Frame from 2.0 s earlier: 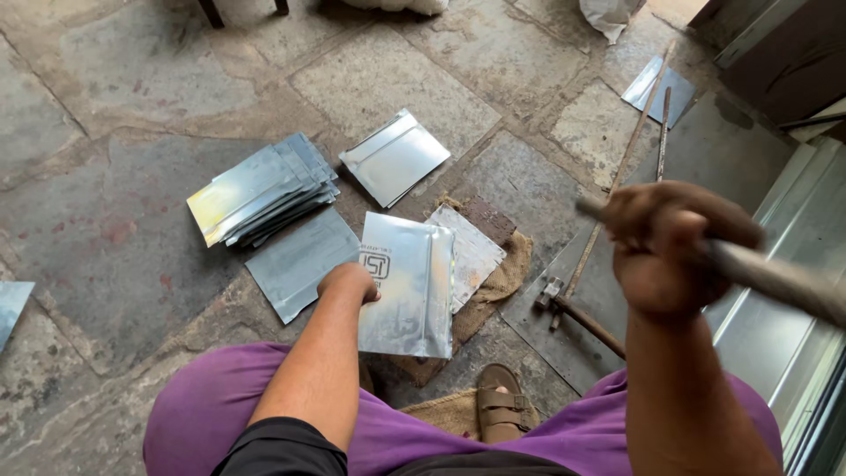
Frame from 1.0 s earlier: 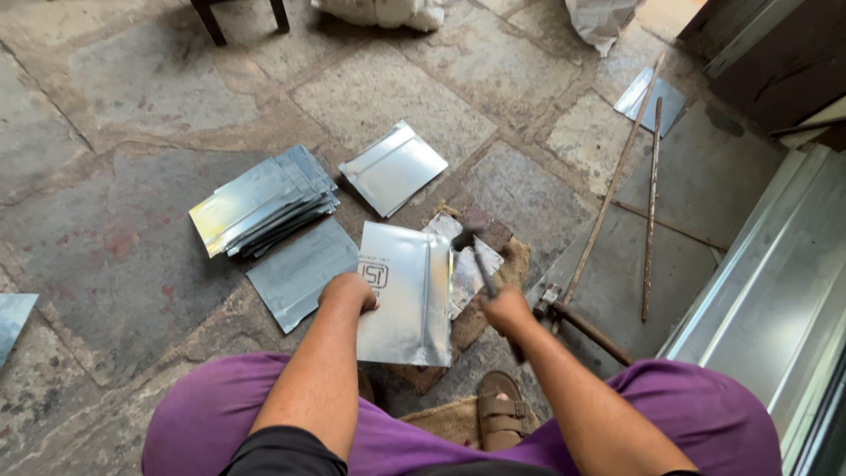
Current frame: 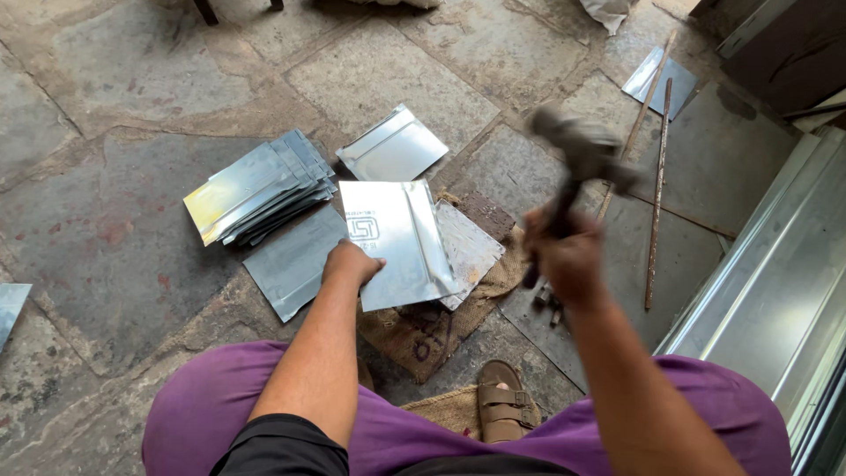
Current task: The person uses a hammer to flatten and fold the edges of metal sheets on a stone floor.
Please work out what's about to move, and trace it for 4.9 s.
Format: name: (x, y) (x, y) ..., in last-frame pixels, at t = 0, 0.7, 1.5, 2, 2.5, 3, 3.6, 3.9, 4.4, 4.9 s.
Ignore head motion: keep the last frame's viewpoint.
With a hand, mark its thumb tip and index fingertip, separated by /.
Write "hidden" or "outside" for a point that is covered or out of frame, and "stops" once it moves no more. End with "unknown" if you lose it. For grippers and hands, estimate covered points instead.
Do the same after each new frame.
ball-peen hammer with dark handle: (575, 178) (501, 245) (572, 244) (522, 248) (480, 267) (480, 257) (487, 241) (514, 271) (553, 261) (538, 221)
left hand: (384, 262)/(350, 252) (387, 279)/(336, 255) (389, 282)/(339, 263) (385, 278)/(339, 262) (386, 275)/(343, 259) stops
right hand: (528, 216)/(525, 229) (497, 274)/(505, 249) (528, 269)/(533, 263) (506, 282)/(509, 268) (482, 292)/(484, 284) (478, 285)/(483, 271) (484, 268)/(493, 253) (490, 269)/(492, 268) (506, 264)/(506, 265) (504, 252)/(508, 255)

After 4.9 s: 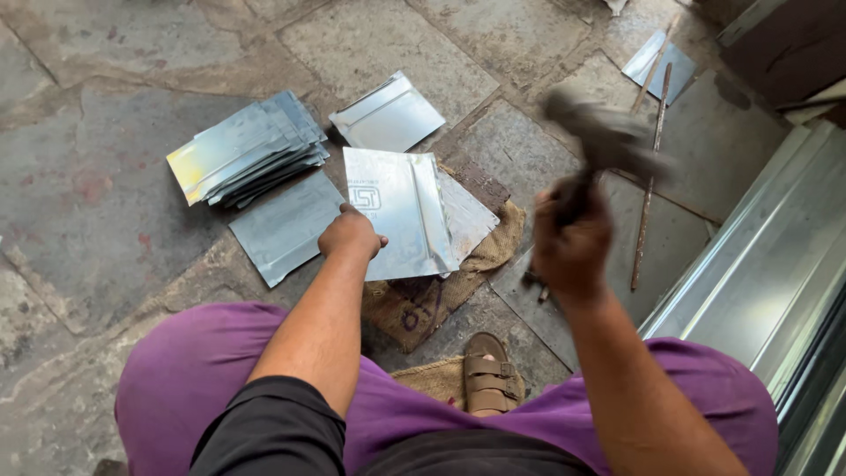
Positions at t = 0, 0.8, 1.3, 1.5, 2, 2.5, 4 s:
ball-peen hammer with dark handle: (595, 159) (585, 228) (620, 171) (491, 229) (602, 219) (565, 180) (511, 202)
galvanized metal sheet with ISI stamp: (398, 213) (407, 215) (409, 215) (410, 216) (411, 221) (411, 224) (416, 231)
left hand: (386, 241)/(337, 212) (395, 240)/(348, 217) (396, 241)/(348, 216) (397, 240)/(350, 215) (398, 245)/(350, 222) (398, 250)/(350, 226) (399, 257)/(353, 226)
right hand: (544, 202)/(548, 206) (523, 227)/(531, 217) (552, 195)/(559, 193) (493, 245)/(494, 238) (570, 248)/(556, 233) (552, 225)/(541, 234) (510, 222)/(516, 222)

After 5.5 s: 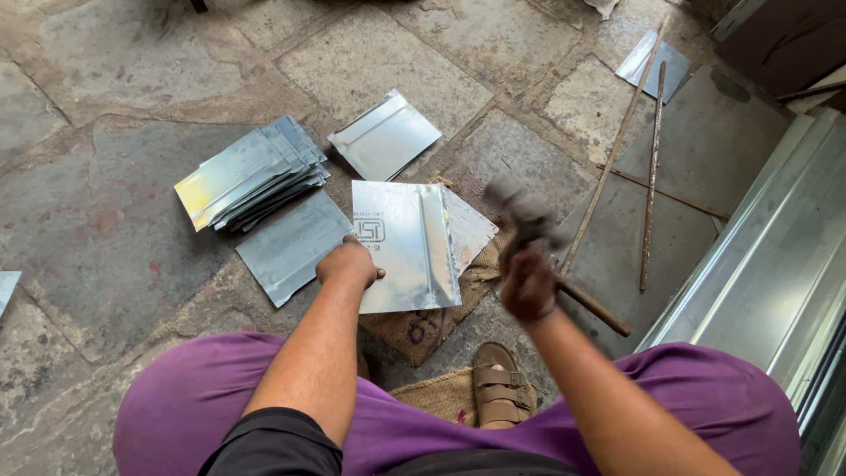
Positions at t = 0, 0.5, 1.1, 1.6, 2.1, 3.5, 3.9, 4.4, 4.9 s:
ball-peen hammer with dark handle: (526, 230) (585, 162) (571, 161) (533, 145) (472, 211) (537, 132) (475, 223) (540, 199) (571, 124)
left hand: (383, 273)/(343, 245) (383, 275)/(342, 247) (384, 277)/(344, 249) (387, 275)/(347, 246) (387, 275)/(345, 240) (388, 287)/(351, 257) (388, 287)/(351, 255) (390, 288)/(358, 266) (388, 290)/(356, 266)
right hand: (521, 255)/(508, 259) (562, 225)/(534, 233) (561, 216)/(542, 229) (532, 191)/(520, 208) (483, 231)/(487, 258) (539, 176)/(524, 200) (485, 223)/(495, 231) (532, 217)/(512, 229) (563, 175)/(539, 188)

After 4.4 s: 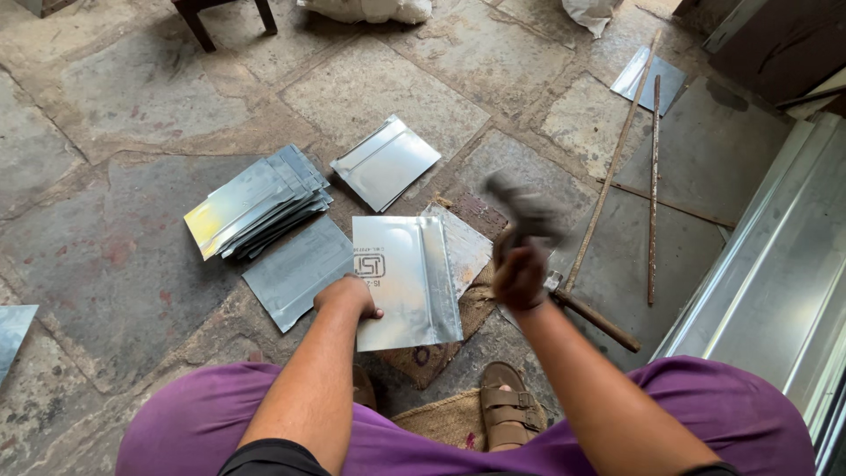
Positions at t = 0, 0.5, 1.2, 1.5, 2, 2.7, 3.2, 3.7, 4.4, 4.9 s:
ball-peen hammer with dark handle: (521, 225) (543, 154) (481, 194) (459, 220) (465, 232) (482, 188) (485, 197) (468, 224) (466, 266) (560, 170)
galvanized metal sheet with ISI stamp: (406, 282) (404, 283) (407, 288) (408, 289) (407, 288) (408, 276) (403, 270) (398, 268) (394, 263) (412, 257)
left hand: (385, 315)/(354, 294) (383, 317)/(353, 294) (386, 321)/(354, 295) (388, 323)/(356, 296) (387, 318)/(355, 291) (386, 302)/(363, 290) (385, 300)/(364, 289) (376, 294)/(362, 286) (370, 286)/(346, 271) (396, 246)/(396, 255)
right hand: (513, 243)/(497, 254) (538, 202)/(519, 214) (485, 229)/(481, 235) (475, 245)/(478, 241) (479, 258)/(482, 255) (494, 227)/(492, 223) (496, 236)/(493, 239) (479, 256)/(481, 254) (480, 282)/(487, 280) (551, 217)/(539, 226)

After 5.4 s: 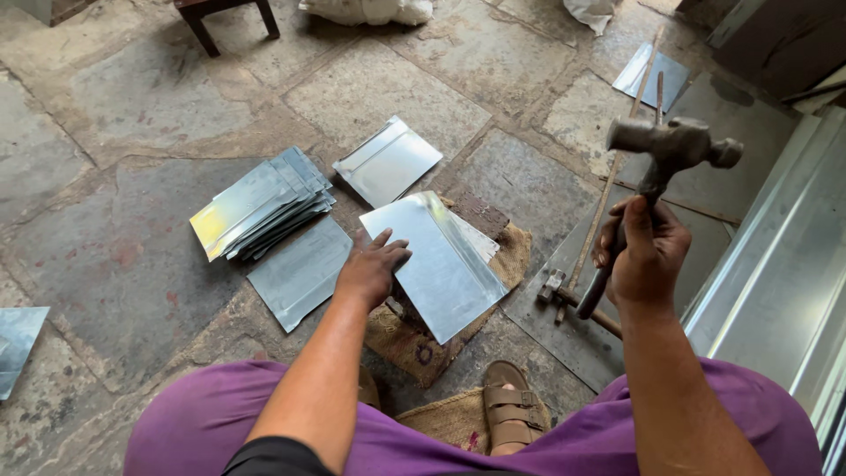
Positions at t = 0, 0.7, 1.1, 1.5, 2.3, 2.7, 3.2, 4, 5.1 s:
ball-peen hammer with dark handle: (661, 172) (520, 225) (500, 232) (549, 220) (556, 248) (473, 248) (460, 275) (529, 213) (458, 247)
galvanized metal sheet with ISI stamp: (434, 264) (416, 261) (411, 253) (404, 243) (402, 248) (401, 250) (406, 257) (411, 265) (413, 274)
left hand: (388, 261)/(411, 249) (420, 285)/(354, 266) (424, 299)/(367, 240) (420, 293)/(366, 237) (418, 297)/(365, 244) (417, 303)/(365, 247) (422, 313)/(376, 251) (422, 318)/(379, 255) (419, 330)/(381, 263)
right hand: (637, 201)/(616, 216) (519, 252)/(525, 265) (496, 263)/(505, 266) (530, 254)/(536, 251) (507, 264)/(509, 262) (477, 275)/(480, 274) (466, 298)/(476, 295) (509, 252)/(511, 255) (465, 280)/(471, 286)

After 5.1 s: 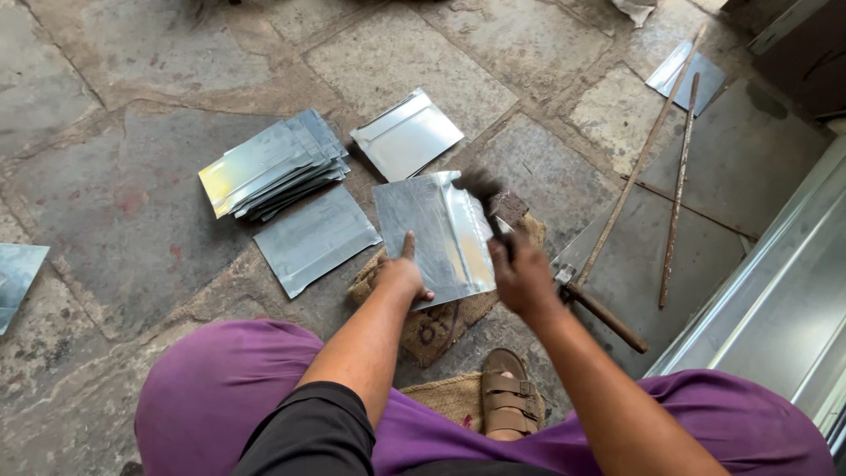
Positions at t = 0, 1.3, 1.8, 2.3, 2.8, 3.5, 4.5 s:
ball-peen hammer with dark handle: (490, 214) (531, 157) (499, 214) (481, 240) (516, 222) (482, 226) (674, 117)
galvanized metal sheet with ISI stamp: (435, 239) (437, 245) (441, 252) (438, 259) (443, 266) (444, 272) (447, 274)
left hand: (435, 297)/(402, 225) (430, 309)/(407, 235) (428, 318)/(410, 241) (425, 327)/(412, 245) (426, 335)/(416, 254) (420, 339)/(416, 256) (446, 317)/(404, 245)
right hand: (494, 249)/(498, 257) (528, 209)/(519, 226) (502, 239)/(504, 254) (487, 253)/(496, 258) (503, 241)/(500, 237) (496, 246)/(501, 256) (608, 186)/(589, 182)

